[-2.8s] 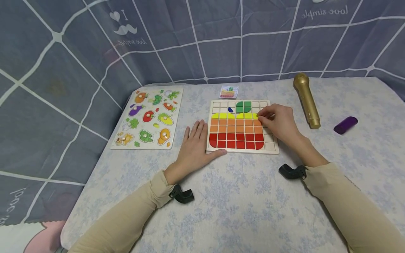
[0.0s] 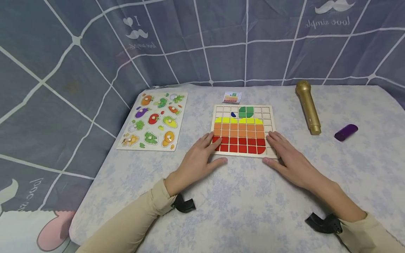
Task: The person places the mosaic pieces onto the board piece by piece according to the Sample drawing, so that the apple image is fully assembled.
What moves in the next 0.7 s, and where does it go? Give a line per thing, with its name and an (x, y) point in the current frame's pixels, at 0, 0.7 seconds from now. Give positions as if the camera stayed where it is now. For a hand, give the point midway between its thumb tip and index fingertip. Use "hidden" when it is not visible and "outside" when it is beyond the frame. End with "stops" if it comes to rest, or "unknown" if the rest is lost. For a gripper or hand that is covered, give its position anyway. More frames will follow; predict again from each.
left hand: (222, 149) (215, 141)

